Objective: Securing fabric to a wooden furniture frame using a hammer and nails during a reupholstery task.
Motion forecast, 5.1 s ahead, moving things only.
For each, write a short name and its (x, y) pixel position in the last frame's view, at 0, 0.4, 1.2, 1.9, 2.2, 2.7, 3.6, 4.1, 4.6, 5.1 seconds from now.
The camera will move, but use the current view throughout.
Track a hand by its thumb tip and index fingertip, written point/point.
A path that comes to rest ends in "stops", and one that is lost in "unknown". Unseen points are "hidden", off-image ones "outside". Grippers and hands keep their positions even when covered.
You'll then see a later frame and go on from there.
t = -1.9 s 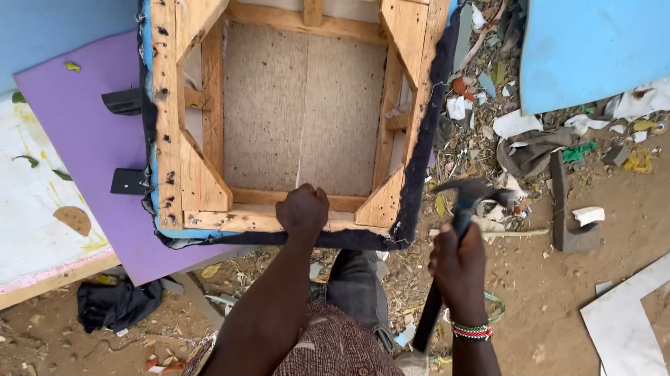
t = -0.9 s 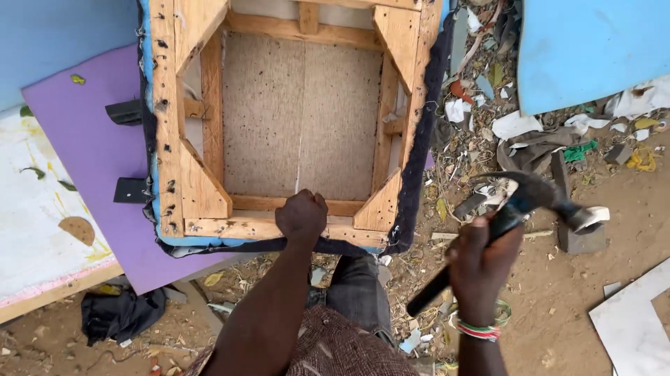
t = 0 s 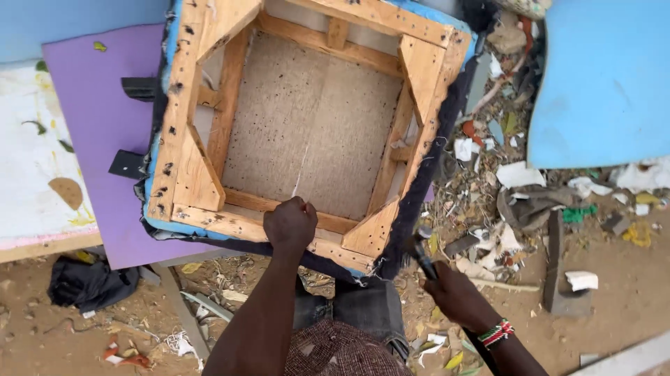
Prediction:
claw hammer with black handle: (440, 287) (455, 194) (445, 250) (437, 241) (439, 228) (448, 214) (433, 231) (454, 257) (453, 212) (452, 183)
square wooden furniture frame with dark fabric: (308, 127) (314, 129) (308, 131) (299, 119) (295, 118) (308, 105) (289, 94) (296, 99) (303, 120) (314, 134)
left hand: (308, 208)/(305, 217) (312, 201)/(283, 208) (311, 204)/(306, 215) (312, 209)/(308, 212) (314, 195)/(312, 202) (444, 75)/(396, 75) (438, 94)/(384, 78) (407, 205)/(395, 192) (400, 189)/(396, 194) (392, 196)/(386, 198)
right hand: (423, 281)/(431, 278) (436, 178)/(443, 185) (427, 224)/(428, 226) (421, 224)/(429, 228) (421, 206)/(433, 209) (432, 195)/(441, 199) (422, 215)/(427, 219) (441, 231)/(449, 241) (426, 192)/(427, 199) (419, 181)/(429, 182)

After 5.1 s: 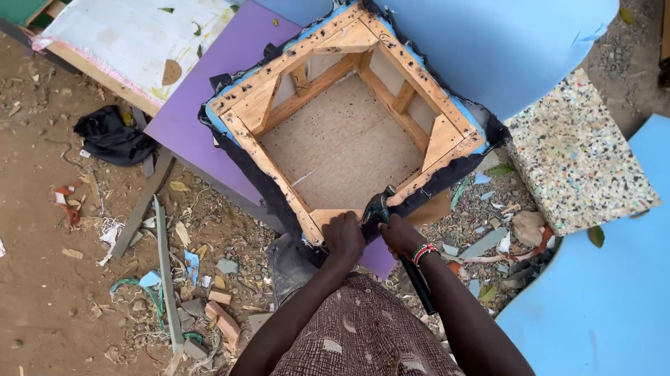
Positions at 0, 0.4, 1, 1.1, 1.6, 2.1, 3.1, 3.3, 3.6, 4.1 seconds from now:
claw hammer with black handle: (401, 245) (398, 249) (443, 262) (444, 265) (415, 257) (423, 263) (395, 267) (394, 268) (388, 270) (391, 277)
square wooden furniture frame with dark fabric: (343, 127) (344, 126) (334, 110) (335, 127) (337, 123) (338, 115) (338, 128) (341, 125) stops
left hand: (356, 221)/(352, 219) (333, 208)/(316, 211) (333, 208)/(324, 202) (358, 219)/(350, 212) (378, 228)/(376, 224) (381, 262)/(387, 263) (352, 246)/(344, 237) (346, 250)/(339, 240) (348, 251)/(341, 243) (331, 243)/(324, 241)
right hand: (382, 225)/(387, 233) (377, 234)/(388, 236) (421, 260)/(431, 267) (428, 237)/(437, 248) (405, 245)/(405, 246) (415, 248)/(417, 249) (381, 243)/(381, 245) (380, 244)/(379, 245) (373, 249)/(372, 249) (376, 259)/(377, 259)

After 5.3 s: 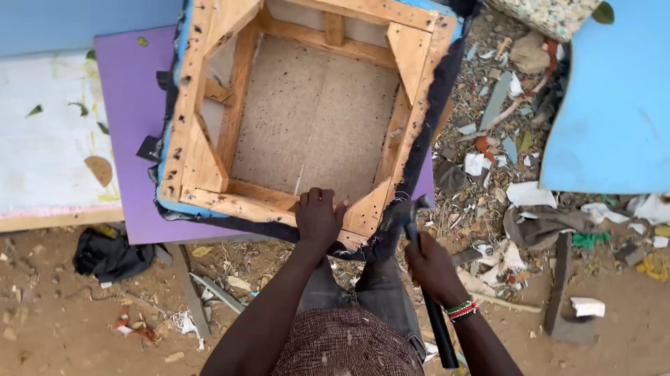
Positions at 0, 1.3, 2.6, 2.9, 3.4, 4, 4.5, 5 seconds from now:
claw hammer with black handle: (425, 272) (385, 290) (476, 222) (428, 295) (395, 290) (381, 305) (433, 332) (396, 314)
square wooden furniture frame with dark fabric: (309, 117) (302, 110) (296, 109) (301, 106) (301, 110) (304, 112) (302, 117) (308, 116)
left hand: (342, 206)/(330, 202) (341, 202)/(333, 211) (336, 197)/(330, 209) (338, 199)/(330, 212) (338, 199)/(331, 212) (337, 196)/(330, 209) (375, 237)/(373, 222) (358, 243)/(352, 240)
right hand: (407, 239)/(409, 249) (386, 257)/(388, 265) (452, 216)/(448, 219) (411, 271)/(412, 281) (379, 264)/(381, 269) (373, 281)/(381, 286) (425, 318)/(430, 314) (392, 285)/(395, 292)

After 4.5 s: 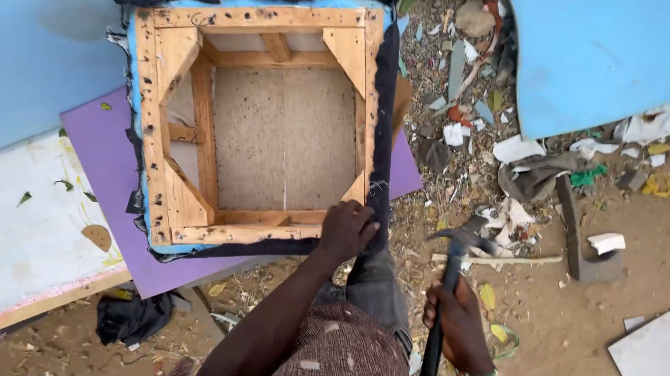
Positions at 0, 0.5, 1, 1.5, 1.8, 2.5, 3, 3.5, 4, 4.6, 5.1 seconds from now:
claw hammer with black handle: (444, 298) (407, 291) (403, 289) (395, 293) (423, 247) (406, 294) (414, 290) (427, 278) (397, 321) (425, 318) (430, 312)
left hand: (369, 224)/(364, 211) (355, 235)/(348, 233) (327, 201)/(319, 217) (326, 202)/(318, 218) (323, 200)/(317, 215) (321, 203)/(318, 218) (317, 201)/(315, 218) (316, 198)/(313, 219) (318, 197)/(316, 215) (362, 249)/(358, 249) (363, 240)/(351, 243)
right hand: (433, 286)/(437, 281) (395, 264)/(400, 270) (393, 264)/(393, 271) (388, 267)/(389, 271) (408, 247)/(411, 260) (395, 275)/(399, 276) (404, 280)/(407, 278) (424, 255)/(421, 256) (381, 311)/(386, 316) (417, 295)/(417, 299) (423, 287)/(426, 290)

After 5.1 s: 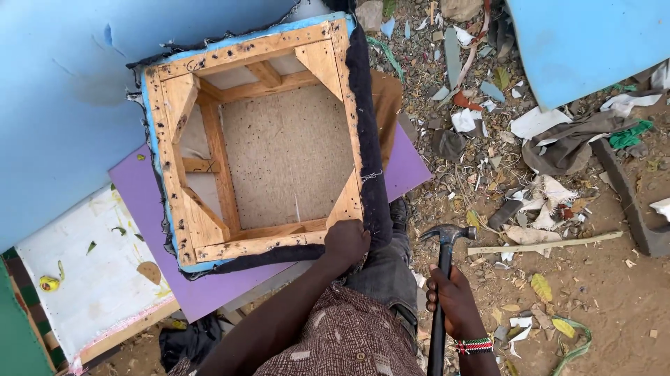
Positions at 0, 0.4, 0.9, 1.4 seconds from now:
claw hammer with black handle: (441, 290) (438, 280) (457, 247) (491, 216)
left hand: (368, 230)/(357, 236) (372, 223)/(364, 227) (376, 185)/(372, 190) (374, 184)/(370, 178)
right hand: (430, 265)/(434, 269) (423, 259)/(430, 265) (438, 227)/(446, 233) (474, 204)/(478, 209)

